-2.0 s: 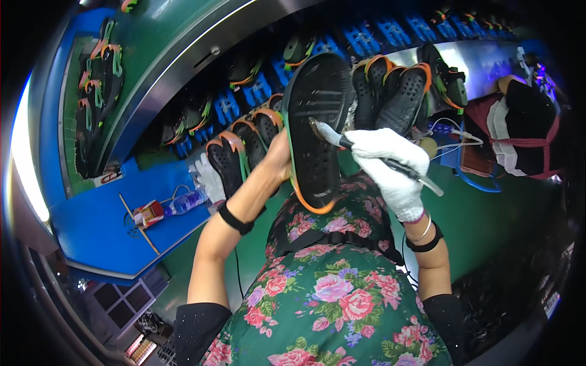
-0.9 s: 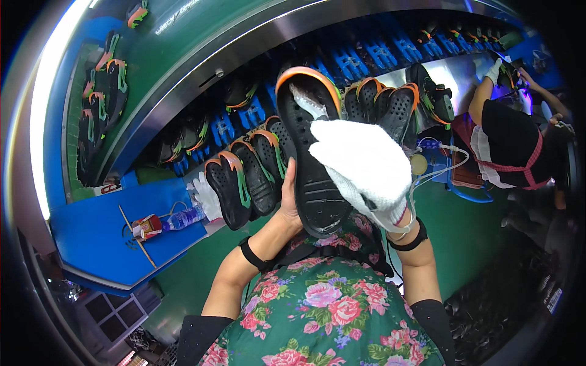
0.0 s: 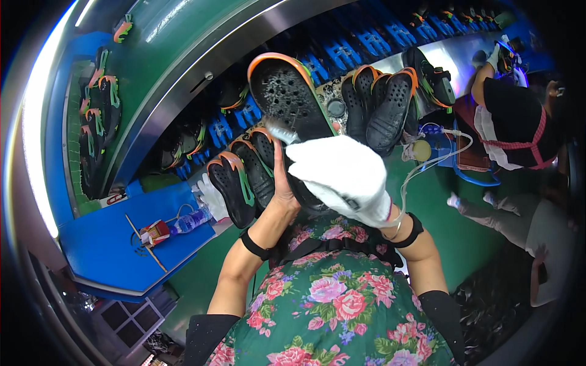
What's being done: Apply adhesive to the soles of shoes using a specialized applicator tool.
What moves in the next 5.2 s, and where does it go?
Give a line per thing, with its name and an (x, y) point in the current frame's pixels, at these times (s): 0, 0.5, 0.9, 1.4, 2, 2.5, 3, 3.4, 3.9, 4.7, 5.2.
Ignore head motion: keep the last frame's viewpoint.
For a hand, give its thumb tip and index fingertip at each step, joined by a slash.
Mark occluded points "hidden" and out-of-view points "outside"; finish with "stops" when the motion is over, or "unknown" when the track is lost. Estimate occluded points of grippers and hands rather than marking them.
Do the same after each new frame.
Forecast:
glue applicator brush with tube: (309, 151) (317, 150) (311, 169) (315, 192) (315, 211) (317, 213) (327, 202) (358, 133) (327, 184) (354, 162) (334, 160)
black sole with orange and green trim: (295, 128) (278, 124) (266, 112) (271, 113) (302, 121) (337, 121) (311, 126) (317, 147) (290, 121) (232, 142) (146, 61)
left hand: (272, 139)/(323, 133) (252, 131)/(310, 104) (239, 123)/(308, 98) (234, 126)/(299, 98) (251, 120)/(318, 109) (284, 127)/(317, 124) (266, 131)/(312, 130) (273, 142)/(320, 144) (250, 125)/(297, 118) (194, 167)/(245, 140) (128, 89)/(161, 61)
right hand: (312, 176)/(302, 165) (324, 176)/(318, 167) (314, 199)/(301, 191) (326, 208)/(316, 196) (324, 228)/(311, 221) (329, 232)/(317, 228) (316, 211)/(314, 203) (342, 150)/(337, 136) (307, 193)/(302, 182) (342, 173)/(336, 153) (333, 163)/(326, 150)

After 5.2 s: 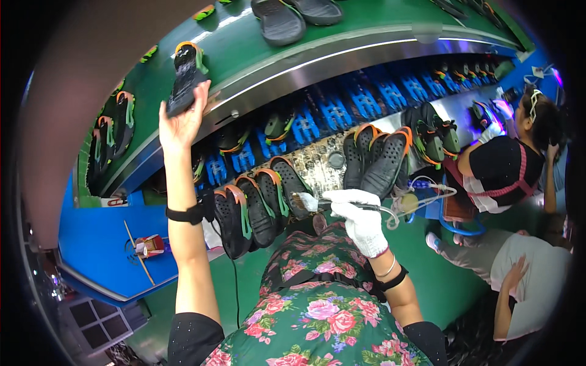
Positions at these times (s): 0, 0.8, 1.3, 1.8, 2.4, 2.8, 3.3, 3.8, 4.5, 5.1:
glue applicator brush with tube: (337, 203) (343, 203) (371, 189) (323, 199) (318, 182) (312, 190) (308, 192) (299, 218) (299, 227) (307, 226)
black sole with orange and green trim: (187, 79) (170, 91) stops
black sole with orange and green trim: (277, 20) (274, 20) (214, 136) (308, 228) (307, 205) (312, 206) (301, 193) (288, 188) (278, 179) (277, 165)
left hand: (161, 99)/(196, 83) (290, 48)/(286, 39) (152, 155)/(148, 137) (277, 181)/(310, 185) (265, 190)/(312, 178) (269, 195)/(319, 183) (263, 188)/(300, 170) (271, 193)/(305, 181) (243, 173)/(304, 178) (230, 166)/(297, 156)
right hand: (336, 206)/(331, 194) (340, 206)/(337, 191) (382, 198)/(383, 181) (322, 207)/(318, 196) (318, 194)/(310, 184) (320, 206)/(310, 195) (311, 219)/(298, 203) (306, 233)/(293, 223) (304, 242)/(293, 233) (306, 245)/(295, 237)

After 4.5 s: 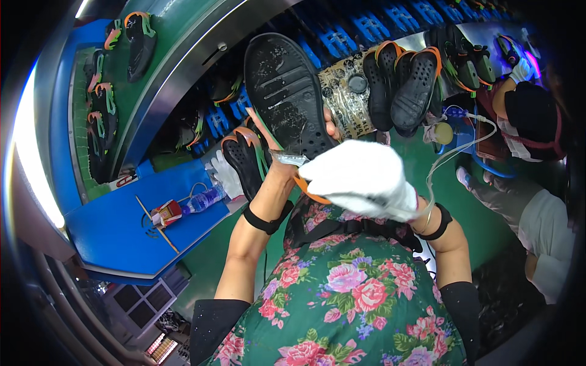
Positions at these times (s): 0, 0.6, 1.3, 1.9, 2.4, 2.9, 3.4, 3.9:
glue applicator brush with tube: (320, 167) (331, 166) (333, 171) (337, 175) (331, 177) (345, 167) (339, 187) (331, 181)
black sole with orange and green trim: (288, 110) (284, 93) (270, 88) (262, 88) (271, 85) (276, 85) (286, 91) (330, 104)
left hand: (244, 110)/(321, 104) (226, 105)/(308, 79) (205, 111)/(291, 68) (199, 115)/(295, 79) (199, 114)/(295, 64) (205, 108)/(298, 61) (206, 103)/(307, 69) (250, 76)/(340, 86)
right hand: (329, 187)/(313, 176) (332, 190)/(316, 182) (338, 187)/(330, 182) (340, 191)/(333, 185) (332, 209)/(321, 198) (344, 182)/(341, 175) (346, 197)/(345, 188) (335, 204)/(320, 200)

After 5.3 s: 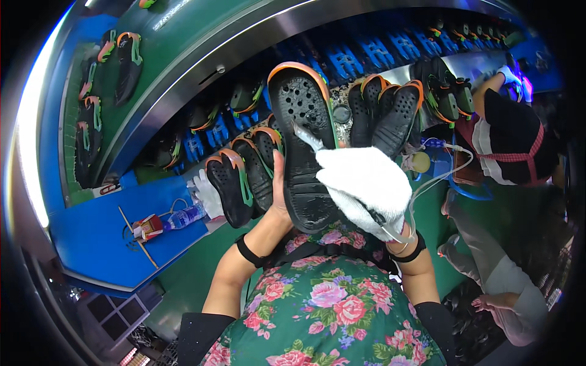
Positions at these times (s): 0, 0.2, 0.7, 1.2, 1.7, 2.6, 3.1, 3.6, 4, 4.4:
glue applicator brush with tube: (334, 160) (334, 132) (321, 154) (332, 154) (318, 168) (319, 176) (309, 207) (308, 214) (324, 188) (343, 140)
black sole with orange and green trim: (306, 149) (314, 150) (313, 146) (295, 133) (283, 107) (279, 107) (297, 117) (334, 123) (323, 115) (312, 138)
left hand: (271, 149)/(326, 140) (284, 154)/(327, 146) (288, 152)/(327, 149) (266, 136)/(322, 123) (257, 117)/(328, 105) (240, 115)/(310, 95) (244, 108)/(318, 105) (280, 113)/(311, 116) (281, 106)/(318, 110) (278, 133)/(319, 131)
right hand: (334, 185)/(323, 173) (331, 163)/(312, 145) (320, 184)/(303, 165) (331, 179)/(329, 162) (315, 197)/(303, 186) (324, 198)/(313, 187) (317, 222)/(304, 217) (319, 232)/(306, 228) (330, 200)/(325, 193) (339, 163)/(324, 154)

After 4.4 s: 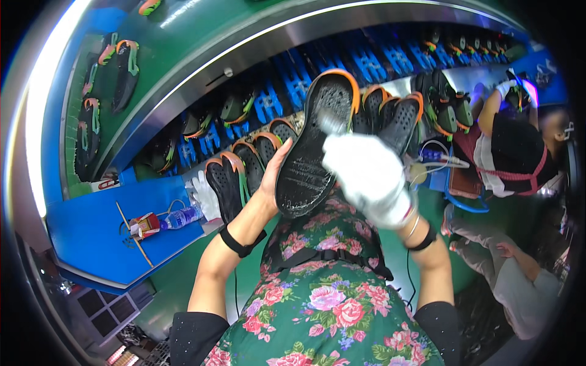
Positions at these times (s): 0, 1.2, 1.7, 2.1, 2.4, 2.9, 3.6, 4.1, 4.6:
glue applicator brush with tube: (348, 148) (349, 179) (367, 171) (379, 167) (382, 167) (386, 159) (374, 150) (348, 158) (347, 161)
black sole with orange and green trim: (316, 145) (154, 42) stops
black sole with orange and green trim: hidden outside outside outside outside outside (196, 100) (303, 187) (314, 172)
left hand: (283, 138)/(323, 139) outside outside outside outside outside (131, 79)/(131, 66) (265, 134)/(286, 135) (264, 147)/(328, 146)
right hand: (343, 170)/(329, 161) (337, 181)/(330, 169) (355, 173)/(350, 162) (370, 167)/(365, 156) (374, 168)/(369, 156) (378, 159)/(374, 147) (369, 151)/(363, 136) (348, 167)/(342, 144) (343, 166)/(339, 151)

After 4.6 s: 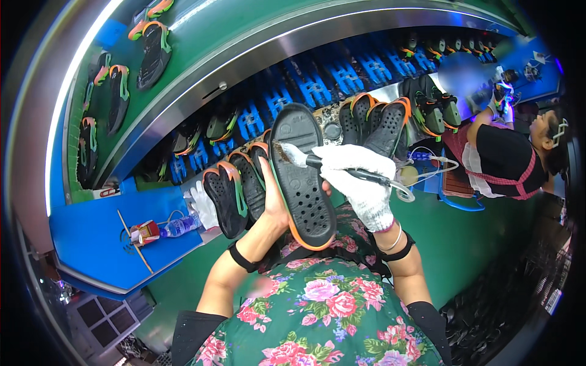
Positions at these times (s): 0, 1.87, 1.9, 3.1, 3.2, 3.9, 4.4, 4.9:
glue applicator brush with tube: (330, 165) (317, 159) (314, 162) (311, 189) (310, 192) (310, 197) (312, 197) (300, 197)
black sole with orange and green trim: (302, 178) (297, 158) (298, 158) (270, 140) (267, 134) (263, 127) (261, 125) (270, 122)
left hand: (255, 156)/(314, 153) (257, 148)/(298, 138) (259, 147)/(299, 138) (216, 141)/(294, 123) (213, 139)/(290, 118) (208, 135)/(290, 122) (251, 131)/(285, 125) (214, 126)/(289, 106)
right hand: (327, 170)/(322, 156) (320, 188)/(307, 178) (319, 189)/(304, 178) (317, 211)/(310, 202) (312, 215)/(301, 207) (315, 216)/(306, 208) (320, 212)/(312, 203) (308, 220)/(302, 215)

